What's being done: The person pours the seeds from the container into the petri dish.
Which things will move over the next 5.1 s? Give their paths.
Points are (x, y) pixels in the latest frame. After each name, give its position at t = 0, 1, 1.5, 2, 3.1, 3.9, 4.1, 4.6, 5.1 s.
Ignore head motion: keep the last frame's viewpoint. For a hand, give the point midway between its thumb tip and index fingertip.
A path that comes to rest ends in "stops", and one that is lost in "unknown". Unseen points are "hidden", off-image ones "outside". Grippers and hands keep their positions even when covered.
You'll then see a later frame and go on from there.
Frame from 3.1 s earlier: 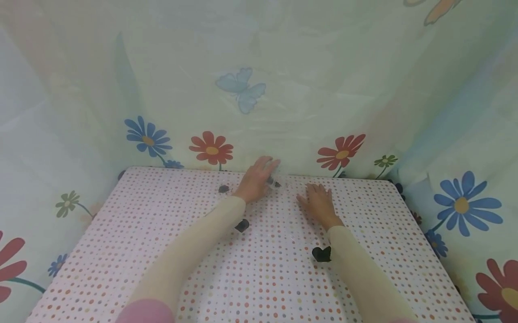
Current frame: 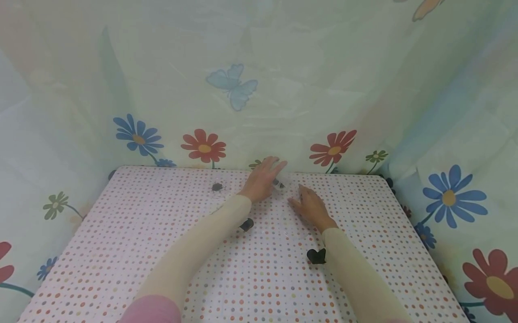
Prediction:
clear plastic seed container: (276, 177) (279, 179) (282, 179) (284, 179) (287, 180) (288, 181) (288, 181) (287, 180) (284, 178)
left hand: (290, 172) (292, 173) (295, 174) (297, 175) (304, 180) (304, 181) (304, 181) (303, 180) (299, 176)

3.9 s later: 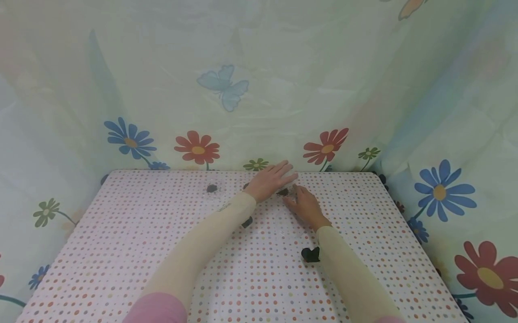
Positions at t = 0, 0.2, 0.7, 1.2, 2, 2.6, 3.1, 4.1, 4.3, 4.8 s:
clear plastic seed container: (282, 180) (283, 180) (282, 180) (279, 177) (275, 178) (270, 177) (266, 177) (260, 176) (258, 177) (253, 177)
left hand: (299, 180) (298, 180) (297, 179) (294, 175) (286, 172) (281, 171) (278, 173) (268, 174) (265, 175) (257, 175)
right hand: (301, 192) (301, 192) (301, 192) (303, 189) (305, 189) (301, 188) (297, 188) (289, 187) (288, 187) unknown

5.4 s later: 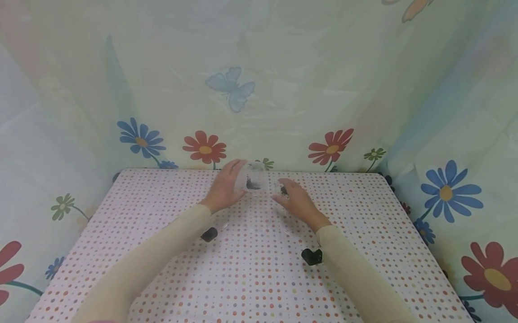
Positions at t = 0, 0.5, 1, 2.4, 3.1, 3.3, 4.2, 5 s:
clear plastic seed container: (252, 177) (245, 177) (237, 177) (213, 178) (202, 181) (199, 182) (188, 189) (179, 195)
left hand: (257, 175) (251, 176) (243, 176) (222, 176) (210, 180) (207, 181) (195, 189) (185, 197)
right hand: (288, 188) (284, 188) (280, 189) (273, 188) (269, 188) (267, 189) (262, 189) (259, 190)

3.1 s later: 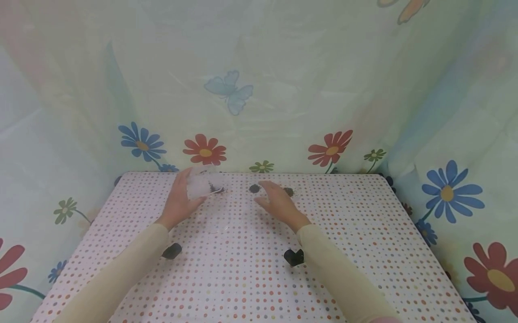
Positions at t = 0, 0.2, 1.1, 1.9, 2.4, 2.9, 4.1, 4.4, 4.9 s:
clear plastic seed container: (202, 183) (199, 184) (188, 192) (180, 197) (175, 200) stops
left hand: (210, 182) (207, 183) (195, 192) (185, 200) (179, 201) (177, 203) (177, 195) (180, 192) (189, 191)
right hand: (269, 190) (267, 191) (262, 191) (259, 192) (256, 192) (254, 193) stops

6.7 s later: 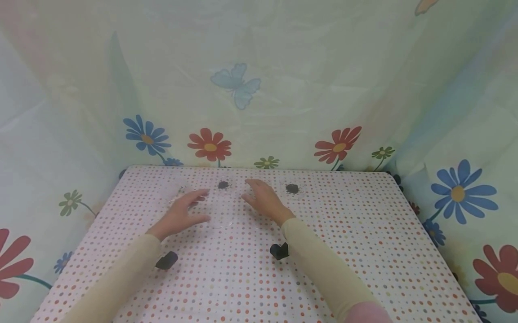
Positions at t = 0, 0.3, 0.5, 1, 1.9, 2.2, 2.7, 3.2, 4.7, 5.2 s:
left hand: (221, 204) (223, 205) (226, 207) (232, 213) (235, 215) (235, 215) (235, 213) (234, 208) (231, 194) (232, 190)
right hand: (256, 188) (254, 189) (254, 189) (253, 189) (250, 189) (250, 189) (250, 188) (248, 187) stops

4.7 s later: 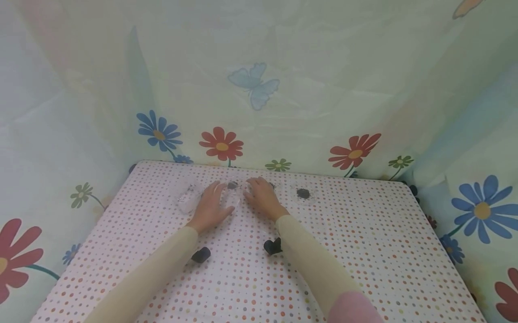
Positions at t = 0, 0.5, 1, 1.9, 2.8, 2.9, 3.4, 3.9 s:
left hand: (241, 196) (241, 191) (243, 187) stops

